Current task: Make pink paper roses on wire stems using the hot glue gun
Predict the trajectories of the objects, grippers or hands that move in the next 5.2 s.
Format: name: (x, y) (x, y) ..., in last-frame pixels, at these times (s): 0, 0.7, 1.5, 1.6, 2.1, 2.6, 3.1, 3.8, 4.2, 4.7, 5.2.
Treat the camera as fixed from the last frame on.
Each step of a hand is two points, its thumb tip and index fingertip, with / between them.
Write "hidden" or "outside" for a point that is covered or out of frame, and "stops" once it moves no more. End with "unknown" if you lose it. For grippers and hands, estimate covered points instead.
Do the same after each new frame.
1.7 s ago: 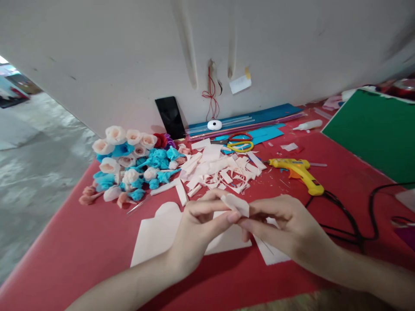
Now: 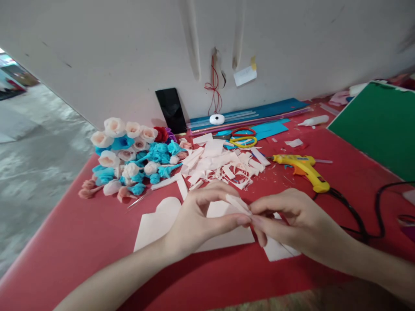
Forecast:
pink paper rosebud on wire stem: (238, 205) (236, 207) (238, 206) (238, 206) (235, 201) (243, 218) (238, 218) (238, 206) stops
left hand: (250, 219)/(250, 218) (247, 215)/(248, 215) (243, 210)/(245, 212) (243, 211)/(245, 212) (243, 207)/(247, 208) (239, 212)/(246, 209) (238, 213)/(243, 212) (242, 212)/(248, 208) (244, 212)/(247, 209) stops
right hand: (248, 218)/(261, 243) (249, 218)/(250, 229) (252, 221)/(250, 218) (251, 220)/(250, 219) (249, 209)/(260, 223) (248, 209)/(243, 214) (251, 212)/(249, 223) (252, 210)/(257, 226) (251, 211)/(252, 222) (253, 215)/(254, 228) (251, 214)/(260, 223)

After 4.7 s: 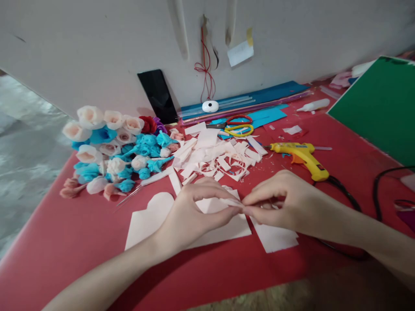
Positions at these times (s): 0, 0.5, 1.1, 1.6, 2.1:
left hand: (240, 208)/(243, 209) (238, 205)/(242, 206) (235, 204)/(240, 203) stops
right hand: (249, 210)/(250, 224) (247, 208)/(257, 217) (243, 207)/(252, 212) (245, 205)/(248, 210) (285, 157)/(287, 157)

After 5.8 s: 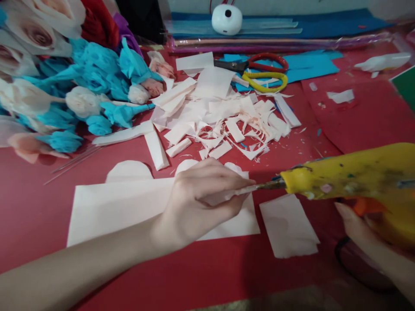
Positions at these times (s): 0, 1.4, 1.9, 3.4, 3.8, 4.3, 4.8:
pink paper rosebud on wire stem: (241, 191) (250, 189) (251, 195) (284, 171) hidden hidden hidden
left hand: (244, 195)/(252, 190) (247, 194)/(263, 191) (251, 197)/(269, 196) (259, 202)/(257, 211) unknown

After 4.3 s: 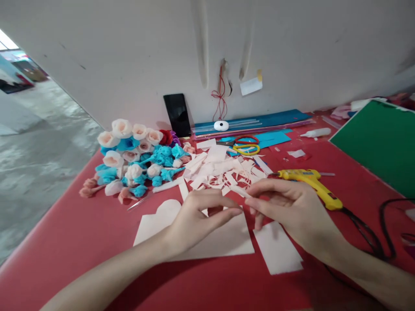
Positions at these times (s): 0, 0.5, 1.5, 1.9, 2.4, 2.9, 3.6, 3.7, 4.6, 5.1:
pink paper rosebud on wire stem: (241, 192) (248, 176) (249, 165) (262, 159) (253, 181) (254, 182) (253, 183) (254, 187) (256, 196) (257, 199)
left hand: (239, 210)/(241, 209) (219, 177)/(221, 176) (229, 177)/(245, 172) (240, 182)/(248, 181) (256, 187)/(266, 180) (256, 189)/(268, 181) (251, 188)/(263, 182) (251, 190)/(262, 183) (255, 199)/(264, 194) (256, 201)/(263, 198)
right hand: (246, 201)/(246, 199) (251, 183)/(251, 177) (254, 173)/(252, 172) (267, 167)/(265, 163) (261, 187)/(264, 186) (262, 187)/(265, 190) (267, 183)/(263, 190) (265, 182)/(264, 197) (255, 196)/(257, 204) (256, 197)/(260, 207)

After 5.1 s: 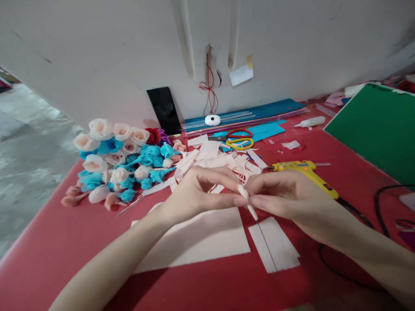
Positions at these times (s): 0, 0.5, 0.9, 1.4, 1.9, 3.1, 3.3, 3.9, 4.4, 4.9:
pink paper rosebud on wire stem: (247, 200) (248, 202) (248, 203) (247, 204) (246, 199) (241, 182) (241, 181) (249, 179) stops
left hand: (246, 203)/(253, 200) (246, 204)/(253, 202) (243, 203)/(253, 203) (245, 205)/(254, 206) (241, 198)/(254, 195) (243, 189)/(250, 190) (243, 188)/(251, 187) (240, 189)/(244, 186) (240, 189)/(244, 192) (231, 184)/(233, 198)
right hand: (246, 198)/(251, 209) (247, 199)/(255, 212) (246, 199)/(254, 212) (246, 199)/(256, 214) (246, 201)/(246, 211) (243, 194)/(241, 198) (243, 192)/(243, 197) (243, 194)/(250, 192) (245, 196)/(251, 194) (247, 184)/(249, 191)

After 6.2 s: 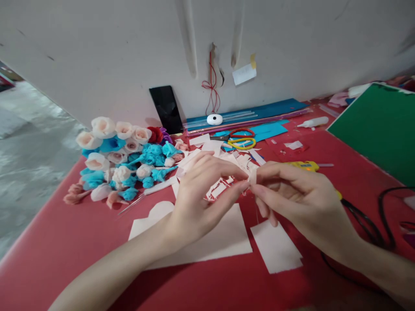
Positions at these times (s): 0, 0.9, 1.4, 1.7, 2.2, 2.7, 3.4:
pink paper rosebud on wire stem: (252, 177) (250, 179) (251, 179) (249, 179) (251, 174) (252, 169) (253, 158)
left hand: (245, 183)/(245, 186) (241, 183)/(243, 187) (236, 180)/(241, 189) (241, 181)/(243, 186) (228, 178)/(232, 186) (233, 168)/(235, 174) (217, 155)/(218, 164)
right hand: (250, 186)/(254, 186) (249, 188)/(253, 190) (249, 188)/(254, 190) (247, 190)/(253, 191) (249, 181)/(253, 186) (252, 176)/(252, 180) (252, 164)/(252, 171)

